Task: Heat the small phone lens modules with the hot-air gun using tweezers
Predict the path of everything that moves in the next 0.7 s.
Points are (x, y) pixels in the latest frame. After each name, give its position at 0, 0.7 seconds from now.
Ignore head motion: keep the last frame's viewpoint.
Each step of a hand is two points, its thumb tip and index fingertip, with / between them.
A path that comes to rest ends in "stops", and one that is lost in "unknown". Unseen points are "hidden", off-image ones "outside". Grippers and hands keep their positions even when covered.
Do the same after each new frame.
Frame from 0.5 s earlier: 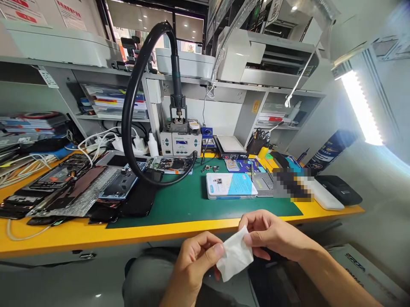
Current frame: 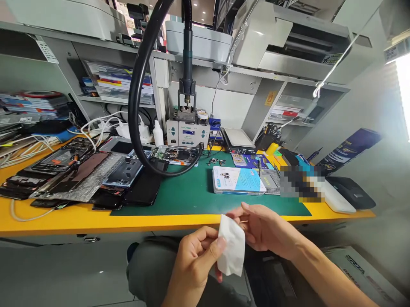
white cleaning wipe: (231, 246) (217, 255)
left hand: (228, 238)/(230, 246) (204, 247)/(214, 253)
right hand: (240, 205)/(230, 221) (219, 248)/(217, 257)

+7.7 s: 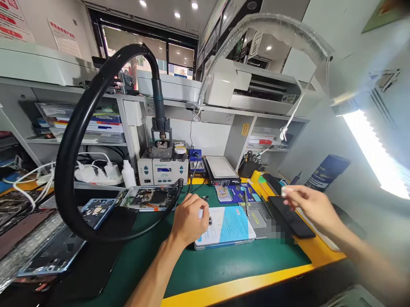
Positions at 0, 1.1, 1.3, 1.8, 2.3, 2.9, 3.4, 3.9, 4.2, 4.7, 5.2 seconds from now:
left hand: (204, 206)/(206, 212) (207, 221)/(204, 220) stops
right hand: (278, 187)/(276, 189) (212, 215)/(207, 220) (212, 214)/(208, 220) (212, 217)/(211, 225) (211, 213)/(208, 215) (210, 216)/(207, 220) (212, 213)/(209, 215) (209, 216)/(206, 219) (210, 211)/(207, 214) (212, 217)/(210, 222) (208, 215)/(205, 219)

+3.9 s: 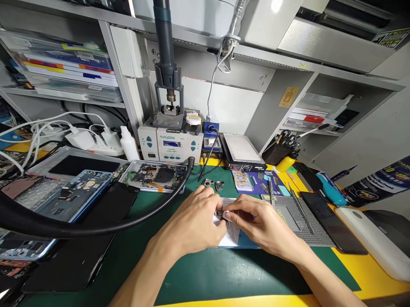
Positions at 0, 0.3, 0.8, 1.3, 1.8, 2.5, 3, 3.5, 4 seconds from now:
right hand: (228, 214)/(223, 217) (230, 207)/(224, 209) (231, 216)/(228, 221) (227, 214)/(222, 217) (232, 206)/(227, 208) (234, 202)/(230, 206) (234, 204)/(229, 207) (233, 212)/(228, 216) (228, 216)/(223, 221)

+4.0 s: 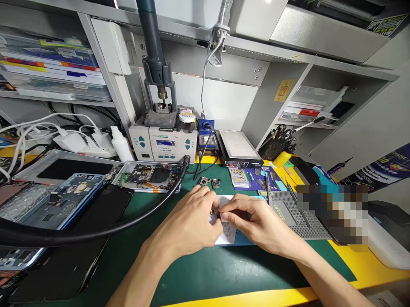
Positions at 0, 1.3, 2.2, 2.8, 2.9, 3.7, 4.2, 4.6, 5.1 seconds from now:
left hand: (216, 217)/(216, 215) (215, 216)/(215, 214) (217, 215)/(216, 217) (215, 217)/(214, 214) (215, 218)/(214, 214) (215, 218)/(218, 214) (159, 153)/(151, 152) (145, 152)/(136, 146) (157, 150)/(148, 141)
right hand: (223, 214)/(219, 220) (230, 210)/(224, 212) (225, 211)/(218, 212) (229, 206)/(223, 206) (230, 207)/(224, 208) (276, 165)/(266, 168) (274, 170)/(265, 171) (268, 173)/(258, 173) (277, 170)/(267, 175)

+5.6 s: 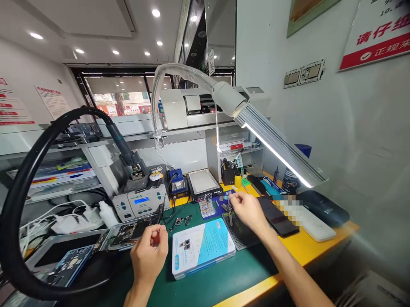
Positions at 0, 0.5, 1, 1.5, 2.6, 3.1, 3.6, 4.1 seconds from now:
hot-air gun handpiece: (123, 147) (123, 147) (123, 147) (123, 147) (120, 143) (116, 140) (110, 137) (123, 176)
metal tweezers: (230, 213) (230, 213) (225, 210) (227, 201) (217, 191) stops
left hand: (163, 225)/(162, 230) (155, 231)/(155, 234) (153, 231)/(154, 236) (151, 231)/(154, 236) (127, 144)/(118, 142) unknown
right hand: (230, 194)/(233, 201) (246, 215)/(251, 211) (222, 204)/(225, 199) (207, 194)/(205, 189) (209, 188)/(208, 193) stops

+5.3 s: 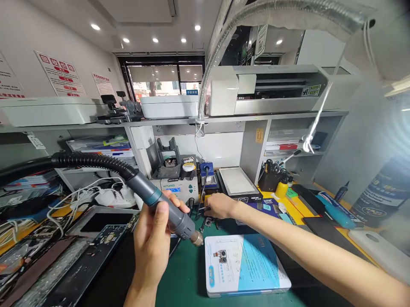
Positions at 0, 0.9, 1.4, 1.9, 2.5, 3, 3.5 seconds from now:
hot-air gun handpiece: (167, 210) (157, 209) (155, 206) (155, 207) (173, 210) (166, 210) (166, 211)
metal tweezers: (204, 209) (217, 193) (215, 171) (216, 172) (229, 167) (225, 173) hidden
left hand: (163, 204)/(171, 196) (160, 203)/(167, 196) (159, 201)/(167, 195) (161, 202)/(169, 196) (176, 204)/(182, 198) (171, 203)/(179, 198) (171, 203)/(178, 198)
right hand: (206, 215)/(205, 208) (220, 198)/(221, 191) (216, 179)/(218, 175) (219, 181)/(221, 176) (226, 178)/(228, 176) (227, 182)/(229, 179) unknown

